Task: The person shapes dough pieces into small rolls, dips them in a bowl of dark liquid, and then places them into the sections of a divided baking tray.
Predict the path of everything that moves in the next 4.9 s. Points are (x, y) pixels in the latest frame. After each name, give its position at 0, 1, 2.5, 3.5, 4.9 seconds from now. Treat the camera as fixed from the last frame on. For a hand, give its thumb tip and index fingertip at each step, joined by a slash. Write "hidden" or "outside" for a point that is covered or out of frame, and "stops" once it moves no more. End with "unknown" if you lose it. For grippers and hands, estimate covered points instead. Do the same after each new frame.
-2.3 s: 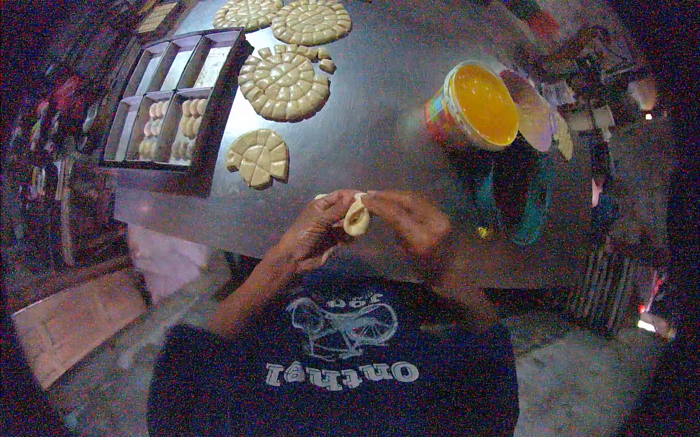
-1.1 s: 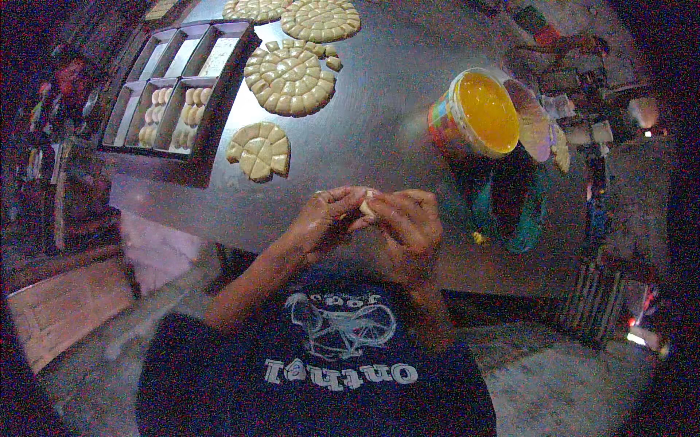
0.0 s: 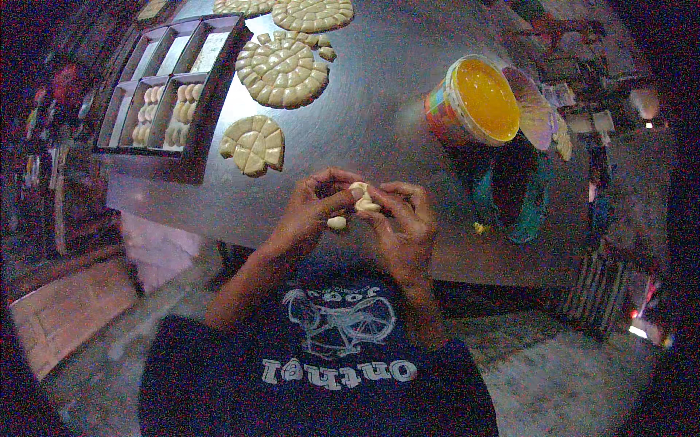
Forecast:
small dough roll: (363, 198) (352, 207) (353, 218) stops
left hand: (356, 188)/(359, 186) (345, 191)/(346, 181) (233, 190)/(231, 179) (191, 161)/(189, 161) (393, 219)/(398, 200)
right hand: (372, 208)/(376, 187) (358, 195)/(358, 192) (349, 217)/(356, 198) (212, 176)/(208, 147) (387, 222)/(391, 205)

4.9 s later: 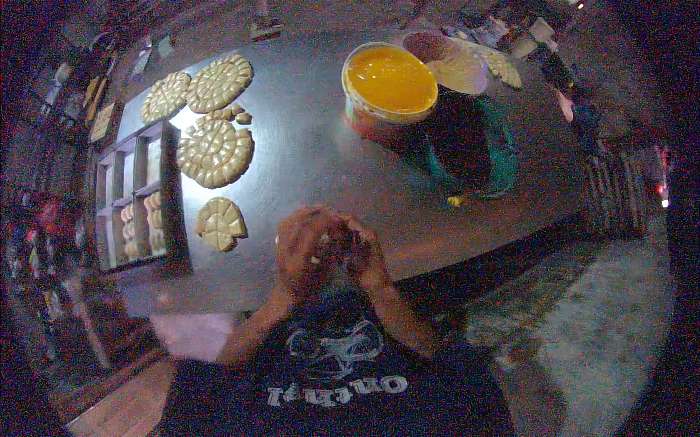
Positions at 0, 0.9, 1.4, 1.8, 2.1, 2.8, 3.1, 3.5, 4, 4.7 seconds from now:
dough piece with yellow filling: hidden (450, 101) (415, 99) (420, 102) (415, 117) (294, 222) (245, 241) (241, 270) (225, 267) (237, 260)
left hand: (330, 240)/(324, 221) (320, 215)/(323, 209) (279, 236)/(278, 232) (284, 236)/(283, 232) (318, 230)/(320, 224) (276, 234)/(286, 231) (260, 242)/(253, 232) (248, 267)/(254, 257) (243, 253)/(257, 239) (251, 261)/(252, 241)
right hand: (333, 242)/(334, 224) (457, 125)/(450, 109) (433, 110)/(418, 107) (430, 107)/(414, 103) (427, 127)/(401, 110) (330, 228)/(333, 195) (289, 252)/(270, 237) (278, 262)/(261, 247) (246, 276)/(224, 251) (266, 257)/(271, 249)

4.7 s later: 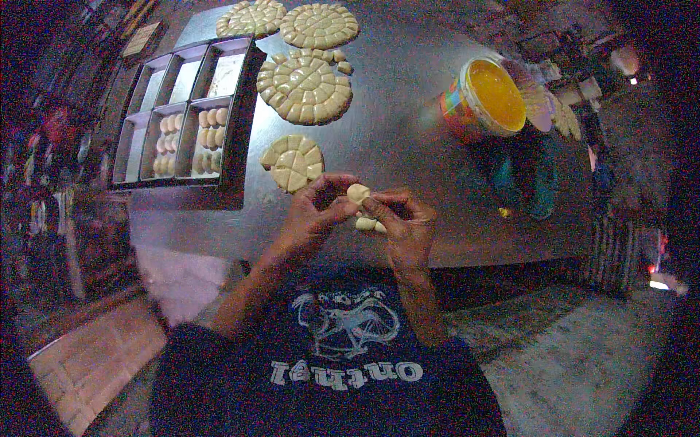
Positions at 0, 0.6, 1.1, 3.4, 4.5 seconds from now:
dough piece with yellow filling: (358, 196) (370, 200) (414, 207) (370, 264) hidden
dough piece with yellow filling: hidden hidden hidden (241, 172) (493, 159)
left hand: (355, 203)/(354, 184) (363, 200)/(368, 196) (409, 212)/(407, 208) (230, 218)/(231, 213) (424, 217)/(426, 212)
right hand: (366, 204)/(371, 198) (379, 217)/(372, 200) (415, 209)/(413, 206) (239, 172)/(243, 169) (493, 166)/(493, 149)

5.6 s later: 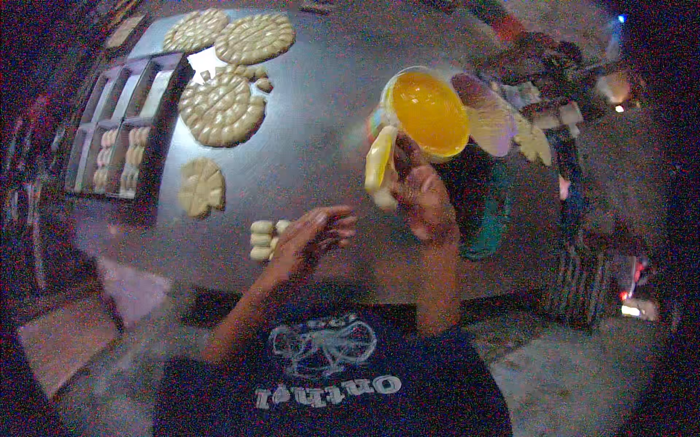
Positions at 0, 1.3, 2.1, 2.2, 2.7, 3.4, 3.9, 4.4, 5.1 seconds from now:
small dough roll: (316, 257) (316, 257) (316, 257) (316, 257) (316, 257) (316, 257) (316, 257) (316, 257) (302, 274)
dough piece with yellow filling: (306, 268) (306, 268) (306, 268) (306, 268) (306, 268) (306, 268) (306, 268) (306, 268) (283, 291)
dough piece with yellow filling: (381, 167) (218, 259) (220, 237) (220, 232) (230, 246) (289, 248) (331, 251) (310, 262) (287, 273)
bunch of small dough rolls: (267, 239) (267, 239) (267, 239) (267, 239) (267, 239) (267, 239) (267, 239) (267, 239) (274, 283)
left hand: (324, 219)/(338, 219) (204, 237)/(220, 237) (205, 242)/(218, 224) (209, 234)/(221, 222) (219, 244)/(233, 240) (290, 253)/(286, 219) (301, 249)/(311, 231) (278, 272)/(290, 253) (264, 276)/(275, 260)
right hand: (400, 178)/(391, 128) (238, 262)/(228, 249) (234, 237)/(240, 227) (234, 241)/(238, 227) (229, 254)/(227, 236) (302, 249)/(304, 242) (332, 257)/(330, 245) (311, 275)/(310, 255) (285, 297)/(283, 264)

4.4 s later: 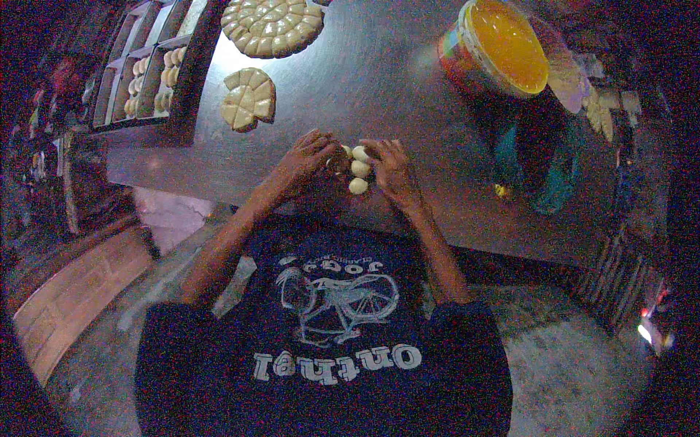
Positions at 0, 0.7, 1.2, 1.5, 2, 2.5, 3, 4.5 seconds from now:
small dough roll: (358, 187) (348, 193) (340, 198) hidden hidden hidden hidden hidden
dough piece with yellow filling: (360, 169) (350, 178) (342, 184) hidden hidden hidden hidden hidden
dough piece with yellow filling: (362, 153) (338, 160) hidden hidden hidden hidden hidden hidden
bunch of small dough rolls: (342, 166) (335, 175) (328, 181) (298, 185) (339, 227) (252, 203) (123, 66) (119, 56)
left hand: (326, 168)/(340, 143) (310, 174)/(324, 151) (303, 186)/(313, 148) (256, 179)/(272, 155) (289, 213)/(298, 196) (150, 164)/(167, 181) (93, 67)/(97, 71) (103, 69)/(96, 59)
right hand: (363, 169)/(362, 144) (334, 195)/(335, 144) (312, 202)/(322, 151) (265, 200)/(274, 157) (300, 228)/(312, 194) (182, 173)/(211, 172) (99, 55)/(98, 54) (107, 26)/(97, 23)

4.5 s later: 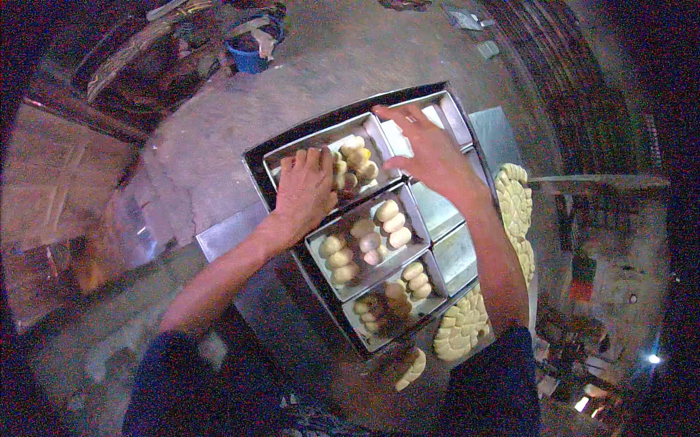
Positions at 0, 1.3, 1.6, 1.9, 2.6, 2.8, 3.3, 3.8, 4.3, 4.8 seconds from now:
bunch of small dough rolls: (346, 166) (332, 179) stops
dough piece with dark filling: hidden hidden (400, 360) (401, 357) (422, 403) (412, 403) (419, 410) (424, 416) (445, 391) (440, 394)
left hand: (332, 190)/(326, 151) (348, 208)/(350, 188) (365, 365)/(370, 358) (381, 357)/(396, 352) (421, 388)/(423, 381) (431, 402)/(431, 394) (419, 430)/(428, 429) (435, 423)/(435, 416) (400, 367)/(399, 355) (403, 364)/(401, 350)
right hand: (395, 158)/(384, 115) (434, 367)/(438, 362) (401, 371)/(407, 368) (395, 358)/(403, 354) (418, 407)/(423, 396) (412, 405)/(418, 396) (413, 415)/(418, 407) (427, 417)/(432, 410) (444, 391)/(444, 387) (439, 393)/(438, 389)

